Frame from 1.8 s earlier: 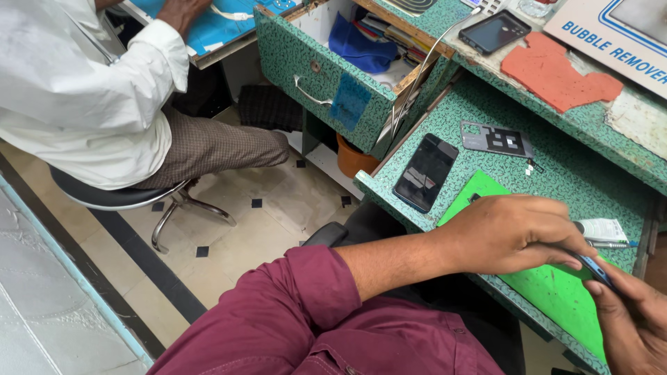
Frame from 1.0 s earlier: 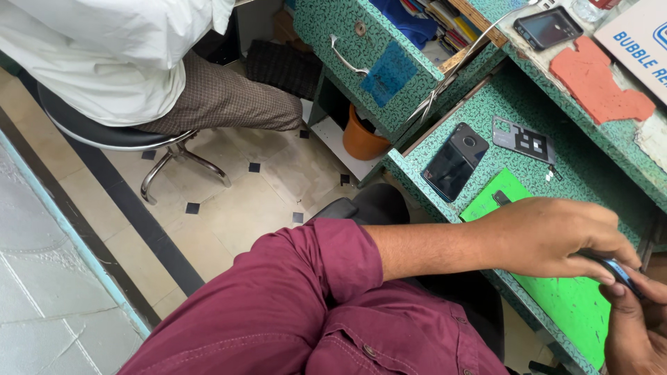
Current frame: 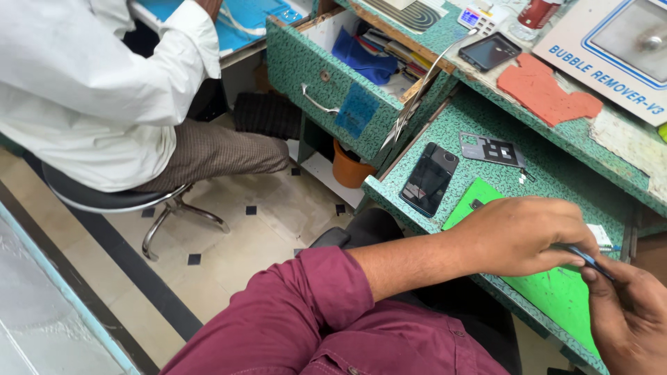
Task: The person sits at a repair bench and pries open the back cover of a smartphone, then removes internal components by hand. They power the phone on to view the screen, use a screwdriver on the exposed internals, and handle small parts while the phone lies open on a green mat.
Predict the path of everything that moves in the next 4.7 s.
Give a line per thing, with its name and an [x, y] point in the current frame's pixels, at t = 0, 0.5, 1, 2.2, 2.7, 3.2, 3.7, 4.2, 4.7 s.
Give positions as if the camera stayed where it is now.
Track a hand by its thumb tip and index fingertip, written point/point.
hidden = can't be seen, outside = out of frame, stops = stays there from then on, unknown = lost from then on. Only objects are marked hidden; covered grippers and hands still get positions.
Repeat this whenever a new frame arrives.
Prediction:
blue smartphone with printed screen film: [588, 259] [597, 266] [604, 264] [554, 270] [548, 266] [546, 264] stops
left hand: [582, 269]/[586, 256] [593, 268]/[591, 261] [605, 265]/[606, 256] [539, 261]/[545, 249] [538, 262]/[547, 253] [539, 262]/[545, 252] [530, 253]/[528, 237] [532, 255]/[530, 241] [544, 265]/[549, 248]
right hand: [592, 282]/[596, 275] [585, 275]/[589, 268] [588, 275]/[613, 246] [564, 281]/[566, 274] [558, 279]/[561, 270] [558, 279]/[561, 277] [559, 281]/[560, 276] [568, 285]/[573, 275] [568, 279]/[573, 271]

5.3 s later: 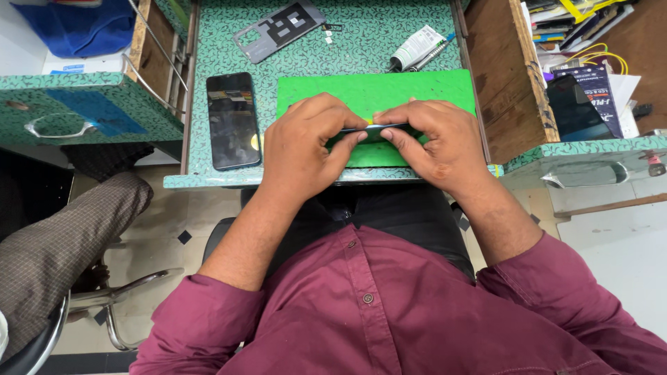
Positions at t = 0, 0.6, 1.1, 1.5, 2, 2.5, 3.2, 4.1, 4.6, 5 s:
blue smartphone with printed screen film: [373, 132] [408, 123] [421, 120] [428, 119] [435, 95] [427, 89] [393, 97] [380, 94] [385, 119] [396, 118]
left hand: [363, 135]/[357, 128] [398, 131]/[396, 118] [415, 122]/[410, 115] [418, 124]/[413, 116] [422, 105]/[412, 98] [426, 101]/[425, 86] [390, 109]/[390, 77] [356, 84]/[340, 65] [370, 128]/[373, 109] [394, 124]/[390, 112]
right hand: [386, 135]/[385, 121] [422, 131]/[426, 111] [429, 127]/[433, 115] [432, 126]/[439, 115] [444, 106]/[444, 101] [445, 101]/[449, 91] [419, 101]/[424, 85] [408, 121]/[408, 107] [412, 131]/[406, 111] [412, 126]/[415, 111]

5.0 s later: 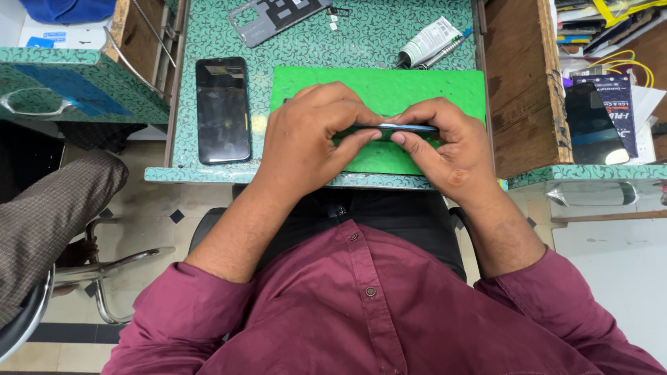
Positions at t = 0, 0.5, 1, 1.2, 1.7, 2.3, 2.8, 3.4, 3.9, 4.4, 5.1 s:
blue smartphone with printed screen film: [377, 128] [394, 116] [418, 124] [422, 124] [417, 125] [396, 119] [390, 134] [393, 141] [380, 140] [374, 142] [369, 142]
left hand: [373, 135]/[369, 122] [387, 121]/[383, 112] [414, 129]/[412, 126] [414, 129]/[412, 126] [416, 135]/[423, 113] [364, 121]/[367, 85] [358, 143]/[359, 118] [355, 151]/[359, 131] [354, 151]/[346, 104] [357, 153]/[336, 97] [351, 153]/[328, 97]
right hand: [396, 136]/[400, 120] [409, 127]/[413, 112] [425, 132]/[427, 123] [427, 131]/[432, 123] [428, 141]/[428, 123] [431, 136]/[433, 119] [426, 142]/[430, 129] [428, 150]/[433, 107] [418, 156]/[404, 131] [414, 160]/[398, 134] [409, 159]/[393, 134]

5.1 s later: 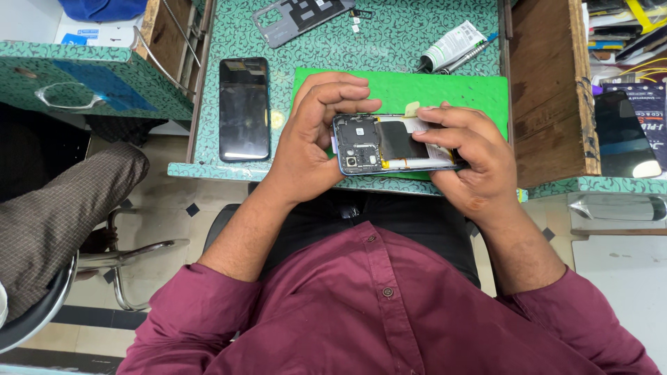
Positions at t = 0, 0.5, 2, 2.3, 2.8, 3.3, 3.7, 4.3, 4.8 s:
blue smartphone with printed screen film: [396, 143] [392, 152] [385, 147] [380, 141] [379, 143] [420, 109] [510, 10] [446, 75] [445, 79]
green speckled drawer with metal handle and white interior: [78, 47] [78, 47] [78, 47] [78, 47] [78, 47] [78, 47] [78, 47] [67, 42] [68, 58]
left hand: [378, 153]/[359, 97] [380, 161]/[363, 101] [350, 135]/[343, 95] [355, 127]/[347, 83] [353, 130]/[352, 87] [323, 103]/[320, 49] outside [73, 13]/[88, 58] [22, 72]/[57, 104]
right hand: [434, 161]/[420, 135] [422, 171]/[408, 150] [425, 119]/[367, 143] [421, 110]/[363, 139] [420, 115]/[365, 142] [461, 83]/[406, 97] [520, 11]/[481, 23] [467, 40]/[419, 66] [461, 47]/[417, 66]

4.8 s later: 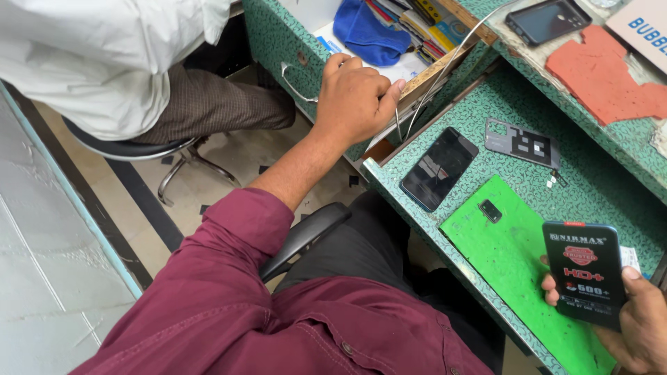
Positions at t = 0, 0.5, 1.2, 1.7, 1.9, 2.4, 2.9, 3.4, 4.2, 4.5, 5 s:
blue smartphone with printed screen film: [585, 273] [584, 271] [579, 273] [574, 275] [570, 274] [562, 273] [568, 268] [568, 267] [565, 267] [566, 268] [612, 261]
green speckled drawer with metal handle and white interior: [349, 54] [336, 56] [335, 54] [340, 55] [338, 54] [340, 49] [344, 49] [350, 45] [354, 44] [353, 44] [352, 55]
left hand: [401, 84]/[382, 101] [382, 90]/[366, 108] [379, 96]/[366, 108] [382, 96]/[371, 107] [382, 96]/[370, 106] [383, 92]/[374, 102] [386, 93]/[376, 105] [392, 94]/[384, 100] [394, 95]/[386, 100] [393, 96]/[385, 102] [384, 105]/[368, 117]
right hand: [619, 267]/[566, 247] [619, 264]/[572, 242] [615, 268]/[567, 245] [612, 267]/[555, 254] [608, 268]/[553, 253] [601, 265]/[546, 255] [604, 262]/[547, 256] [608, 257]/[549, 256] [604, 263]/[551, 264] [604, 259]/[550, 263] [666, 263]/[585, 250]

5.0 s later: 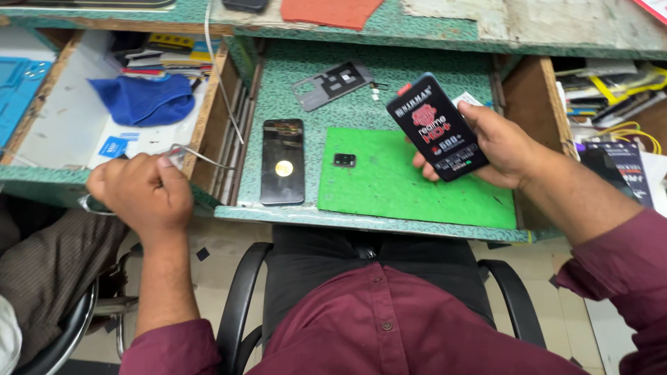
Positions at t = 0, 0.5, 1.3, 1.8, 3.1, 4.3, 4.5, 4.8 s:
blue smartphone with printed screen film: [437, 127] [443, 118] [446, 126] [448, 127] [443, 135] [441, 138] [438, 142] [431, 151]
green speckled drawer with metal handle and white interior: [115, 141] [123, 134] [117, 137] [110, 139] [94, 168] stops
left hand: [169, 164]/[171, 182] [169, 162]/[173, 186] [164, 160]/[167, 173] [159, 162]/[161, 176] outside [58, 96]/outside [64, 97]/outside [70, 94]/outside
right hand: [463, 101]/[418, 133] [473, 91]/[419, 125] [467, 105]/[424, 130] [464, 106]/[426, 133] [454, 119]/[425, 131] [454, 119]/[427, 133] [451, 125]/[424, 142] [444, 132]/[425, 152]

